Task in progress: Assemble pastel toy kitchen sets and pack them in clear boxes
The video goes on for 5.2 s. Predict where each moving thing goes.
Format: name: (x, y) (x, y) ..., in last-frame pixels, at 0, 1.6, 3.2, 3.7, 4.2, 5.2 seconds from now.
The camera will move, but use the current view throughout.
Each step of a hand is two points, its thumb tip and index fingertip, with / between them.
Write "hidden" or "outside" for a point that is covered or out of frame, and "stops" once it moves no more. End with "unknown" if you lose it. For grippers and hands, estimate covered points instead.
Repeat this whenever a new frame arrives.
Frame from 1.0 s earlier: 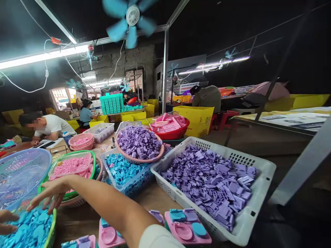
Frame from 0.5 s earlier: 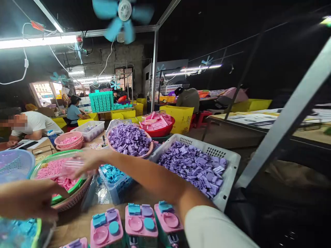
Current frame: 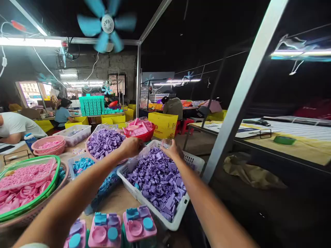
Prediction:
clear plastic box cover: hidden (169, 142) (160, 157) (161, 159) (172, 167) (172, 167)
clear plastic box cover: hidden (148, 151) (152, 153) (152, 175) stops
left hand: (141, 150)/(142, 152) (140, 145)/(139, 154) (149, 150)/(147, 140) unknown

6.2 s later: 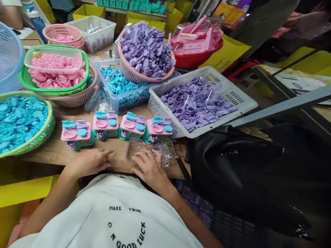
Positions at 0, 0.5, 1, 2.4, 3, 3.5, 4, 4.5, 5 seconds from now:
pink and teal toy kitchen set: (77, 134) (77, 134) (79, 137) (110, 152) (112, 153) stops
clear plastic box cover: (135, 149) (116, 155) (125, 158) (115, 149) (118, 149) (118, 149) (117, 148) stops
left hand: (109, 163)/(114, 152) (104, 170)/(104, 140) (66, 143)/(53, 127) (106, 166)/(90, 138) (106, 169)/(94, 140) (105, 169)/(94, 141) (105, 168)/(94, 141) (107, 169)/(94, 139) (108, 169)/(92, 140)
right hand: (135, 165)/(134, 162) (120, 167)/(121, 146) (125, 171)/(116, 146) (96, 167)/(75, 147) (97, 171)/(79, 149) (97, 168)/(77, 151) (94, 167)/(75, 152) stops

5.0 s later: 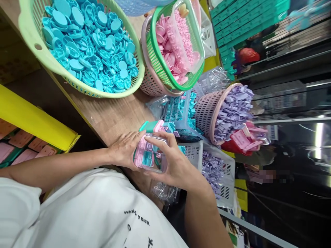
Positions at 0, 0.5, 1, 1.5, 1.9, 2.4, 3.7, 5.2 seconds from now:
left hand: (139, 169)/(148, 132) (141, 168)/(149, 136) stops
right hand: (145, 168)/(144, 139) (146, 167)/(144, 137) (151, 168)/(153, 141) (145, 171)/(149, 141) (141, 168)/(146, 135) (147, 165)/(150, 137) (149, 166)/(145, 139) (151, 167)/(144, 138)

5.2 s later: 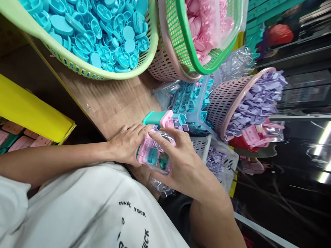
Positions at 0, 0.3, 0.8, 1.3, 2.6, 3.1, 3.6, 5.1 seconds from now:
pink and teal toy kitchen set: (148, 149) (148, 150) (148, 150) (148, 152) (145, 146) (156, 87) stops
pink and teal toy kitchen set: (163, 120) (163, 120) (163, 120) (163, 120) hidden (170, 115) (177, 142) (170, 142)
clear plastic box cover: (160, 152) (161, 154) (160, 153) (160, 153) (159, 150) (176, 78) stops
clear plastic box cover: hidden hidden hidden hidden hidden hidden (174, 178) (156, 163)
left hand: (143, 163)/(154, 130) (143, 162)/(153, 132) (143, 162)/(152, 132) (143, 163)/(153, 131) (139, 161)/(154, 131) (147, 135)/(174, 121) (157, 150)/(180, 135) (157, 152)/(182, 121)
right hand: (153, 164)/(148, 132) (150, 164)/(151, 135) (150, 164)/(151, 134) (149, 163)/(148, 134) (139, 162)/(156, 128) (173, 114)/(189, 102) (179, 181)/(191, 176) (148, 174)/(162, 154)

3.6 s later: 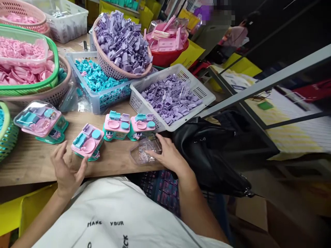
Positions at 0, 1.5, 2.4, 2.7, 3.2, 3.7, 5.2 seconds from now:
pink and teal toy kitchen set: (87, 142) (84, 147) (92, 149) (89, 152) (103, 153) stops
clear plastic box cover: (144, 150) (116, 159) (120, 162) (120, 164) (92, 159) (92, 155) (90, 157)
left hand: (86, 159)/(69, 145) (83, 163)/(74, 130) (86, 166)/(100, 131) (96, 168)/(82, 131) (108, 164)/(92, 141) (107, 165)/(93, 141) (108, 166)/(95, 142)
right hand: (146, 150)/(155, 133) (120, 171)/(112, 149) (130, 173)/(111, 152) (128, 176)/(110, 148) (99, 165)/(75, 143) (97, 168)/(79, 141) (95, 173)/(77, 146)

